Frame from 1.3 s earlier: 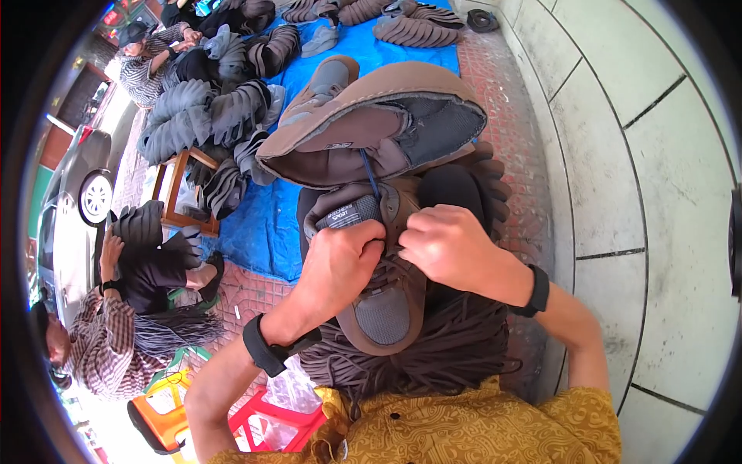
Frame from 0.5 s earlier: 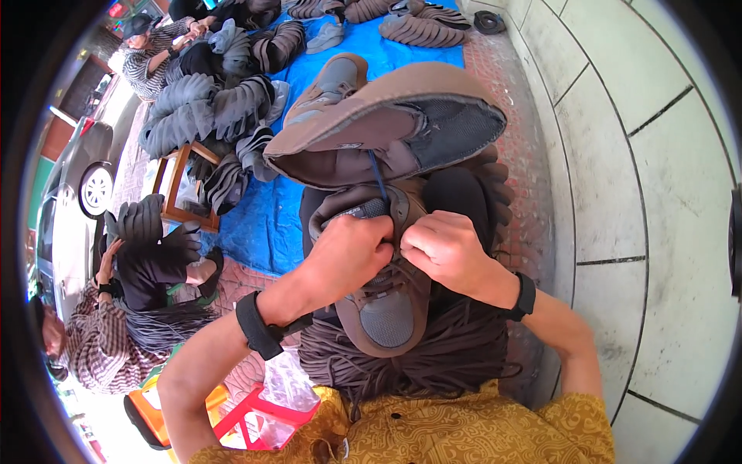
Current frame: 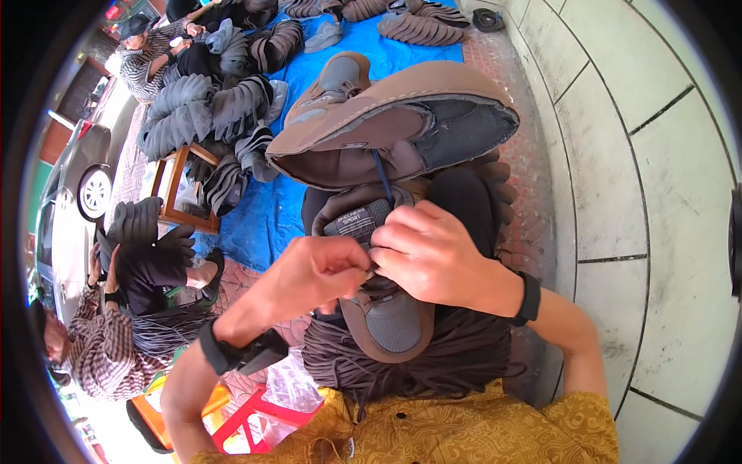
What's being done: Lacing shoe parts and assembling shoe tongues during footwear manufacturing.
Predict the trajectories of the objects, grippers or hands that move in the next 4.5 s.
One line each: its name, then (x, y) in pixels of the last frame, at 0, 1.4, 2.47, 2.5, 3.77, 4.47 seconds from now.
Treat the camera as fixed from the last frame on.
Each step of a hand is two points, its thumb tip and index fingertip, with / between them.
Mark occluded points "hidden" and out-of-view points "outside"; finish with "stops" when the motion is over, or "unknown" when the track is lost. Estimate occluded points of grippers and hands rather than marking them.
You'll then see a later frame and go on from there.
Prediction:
dark brown shoelace: (376, 276) (370, 278) (378, 280) (379, 280) (384, 278) (394, 270)
left hand: (358, 279)/(361, 281) (312, 223)/(318, 207) (344, 252)/(346, 247) (344, 253)/(346, 248) (355, 260)/(361, 243) (353, 255)/(353, 254)
right hand: (389, 271)/(384, 256) (387, 253)/(382, 238) (396, 255)/(392, 246) (396, 255)/(392, 246) (398, 256)/(400, 254) (380, 234)/(381, 218)

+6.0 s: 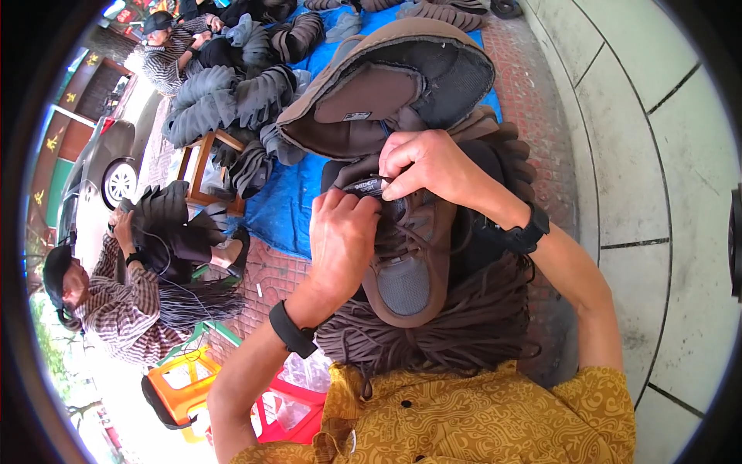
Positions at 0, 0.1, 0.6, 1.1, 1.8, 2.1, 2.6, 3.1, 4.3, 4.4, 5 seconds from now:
brown and grey shoe upper: (406, 241) (407, 240) (406, 239) (408, 239) (394, 237) (387, 238) (387, 238) (388, 239) (390, 238) (389, 239) (396, 239)
dark brown shoelace: (410, 234) (412, 233) (413, 237) (413, 237) (394, 238) (385, 243) (386, 245) (384, 243) (372, 241) (382, 243) (391, 242)
left hand: (371, 215)/(374, 209) (372, 215)/(376, 207) (378, 213)/(381, 206) (384, 214)/(383, 205) (376, 212)/(373, 184) (375, 221)/(375, 200) (382, 218)/(389, 199) (384, 210)/(391, 197) (377, 215)/(384, 192) (376, 214)/(383, 192) (379, 220)/(387, 187)
right hand: (390, 198)/(392, 181) (391, 198)/(397, 183) (396, 199)/(398, 186) (400, 197)/(400, 183) (401, 209)/(403, 201) (404, 224)/(403, 223) (406, 226)/(407, 224) (413, 226)/(414, 221) (406, 243)/(398, 220) (402, 244)/(397, 221) (411, 221)/(411, 217)

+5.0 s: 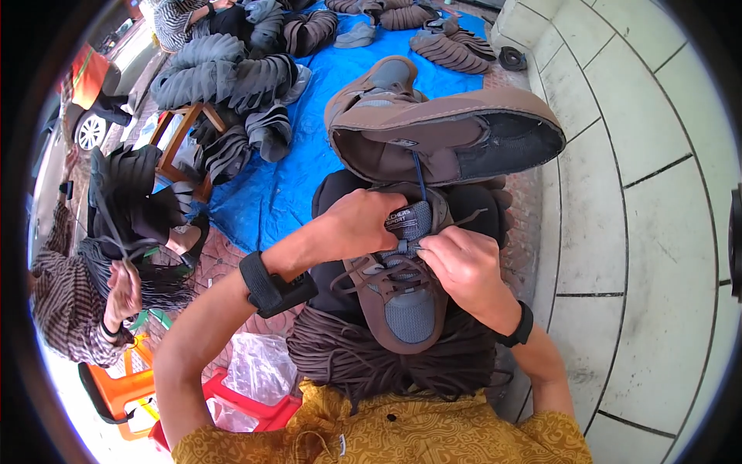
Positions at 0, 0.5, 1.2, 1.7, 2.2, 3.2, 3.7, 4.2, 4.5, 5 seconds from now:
right hand: (426, 252)/(430, 248) (424, 251)/(429, 249) (423, 260)/(427, 260) (417, 251)/(417, 249) (416, 249)/(410, 245) (417, 254)/(418, 256) (417, 252)/(423, 253) stops

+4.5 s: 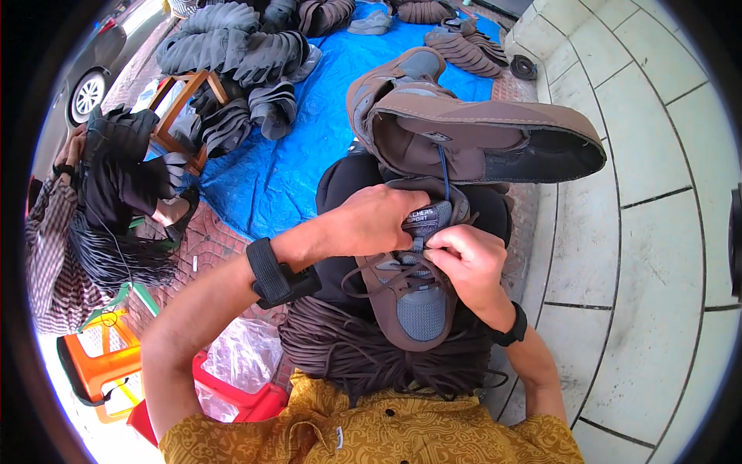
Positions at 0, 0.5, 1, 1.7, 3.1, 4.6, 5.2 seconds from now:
dark brown shoelace: (413, 269) (415, 269) (417, 268) (414, 270) (421, 261) (429, 244) (434, 245)
left hand: (407, 242)/(421, 214) (408, 239)/(422, 214) (408, 241)/(418, 218) (406, 247)/(422, 218) (406, 234)/(418, 202) (158, 212)/(176, 203) (118, 212)/(134, 201)
right hand: (432, 248)/(438, 245) (433, 245)/(437, 246) (432, 248)/(439, 246) (427, 252)/(431, 248) (403, 227)/(416, 220) (555, 212)/(554, 212) (580, 218)/(583, 217)

